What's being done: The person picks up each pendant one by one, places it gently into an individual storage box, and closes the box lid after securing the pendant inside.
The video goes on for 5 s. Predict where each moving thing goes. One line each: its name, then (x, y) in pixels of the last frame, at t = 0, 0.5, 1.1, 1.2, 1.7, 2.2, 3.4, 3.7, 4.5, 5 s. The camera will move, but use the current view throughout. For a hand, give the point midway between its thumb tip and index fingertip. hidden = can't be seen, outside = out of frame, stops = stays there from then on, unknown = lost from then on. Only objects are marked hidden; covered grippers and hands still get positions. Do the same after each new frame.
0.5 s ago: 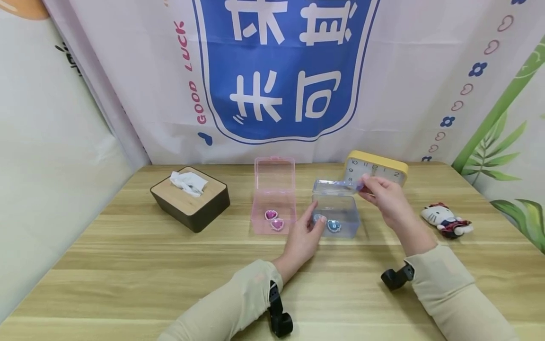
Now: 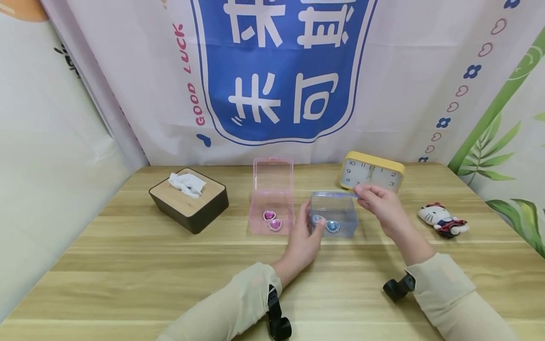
left hand: (312, 208) (311, 203) (311, 203) (311, 204) (312, 208) (312, 209) (255, 196) (247, 206) (249, 212) (249, 211)
right hand: (346, 189) (348, 195) (346, 205) (346, 206) (346, 210) (345, 209) (318, 172) (302, 171) (281, 169) (281, 168)

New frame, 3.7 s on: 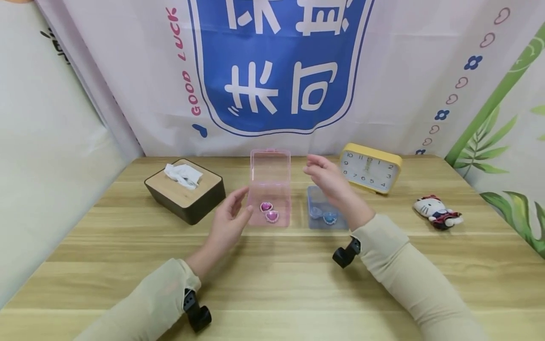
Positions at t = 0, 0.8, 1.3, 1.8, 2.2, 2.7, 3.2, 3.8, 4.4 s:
right hand: (299, 162) (278, 160) (278, 160) (277, 167) (277, 176) (278, 185) (277, 190) (280, 193) (279, 196)

